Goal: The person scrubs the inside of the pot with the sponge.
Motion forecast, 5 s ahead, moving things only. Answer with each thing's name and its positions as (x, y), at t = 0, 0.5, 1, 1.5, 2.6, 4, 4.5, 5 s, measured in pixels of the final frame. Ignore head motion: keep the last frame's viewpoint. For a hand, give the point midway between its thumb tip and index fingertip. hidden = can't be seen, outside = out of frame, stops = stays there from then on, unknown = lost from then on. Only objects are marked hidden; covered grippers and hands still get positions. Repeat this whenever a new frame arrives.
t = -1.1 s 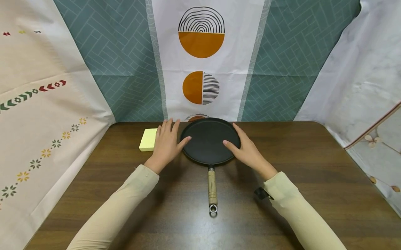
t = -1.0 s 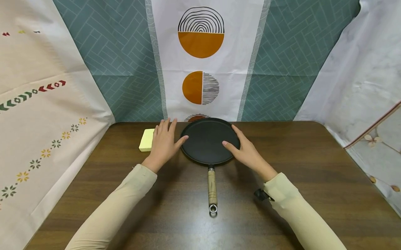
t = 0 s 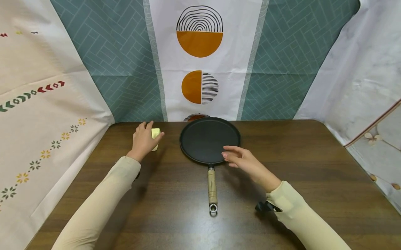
yellow sponge: (153, 138) (153, 138) (153, 136) (153, 135) (161, 132) (196, 130) (203, 133) (206, 138)
left hand: (155, 127) (152, 131) (154, 136) (153, 137) (160, 133) (196, 132) (203, 137) (204, 143)
right hand: (222, 152) (219, 163) (216, 170) (213, 175) (212, 178) stops

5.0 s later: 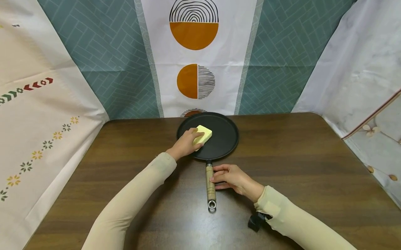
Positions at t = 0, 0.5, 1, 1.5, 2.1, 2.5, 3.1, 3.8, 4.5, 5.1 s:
yellow sponge: (202, 135) (203, 135) (205, 138) (207, 140) (209, 142) (212, 144) (218, 145) (223, 144) (226, 140) (228, 134)
left hand: (202, 138) (203, 140) (204, 143) (205, 146) (207, 148) (209, 149) (216, 151) (220, 149) (225, 144) (227, 137)

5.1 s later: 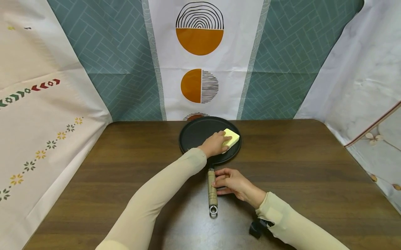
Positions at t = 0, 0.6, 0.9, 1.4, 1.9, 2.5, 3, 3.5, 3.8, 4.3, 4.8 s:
yellow sponge: (230, 138) (228, 133) (227, 131) (224, 128) (223, 127) (219, 125) (211, 125) (208, 125) (206, 125) (203, 126) (199, 127)
left hand: (229, 142) (228, 135) (227, 133) (224, 129) (223, 128) (218, 127) (212, 125) (208, 125) (206, 126) (201, 127) (197, 128)

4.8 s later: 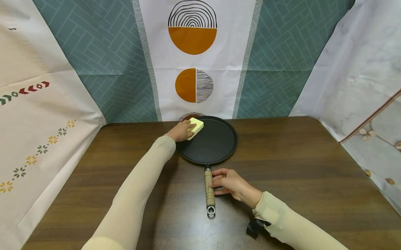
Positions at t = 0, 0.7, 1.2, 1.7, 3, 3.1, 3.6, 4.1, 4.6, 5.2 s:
yellow sponge: (195, 127) (195, 130) hidden hidden (199, 138) (200, 138) (202, 141) (203, 143) (207, 146) (217, 147)

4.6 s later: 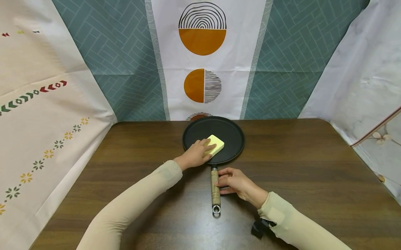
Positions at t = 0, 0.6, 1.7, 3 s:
yellow sponge: (214, 145) (224, 147) (192, 130) (157, 135)
left hand: (213, 150) (223, 152) (192, 133) (160, 135)

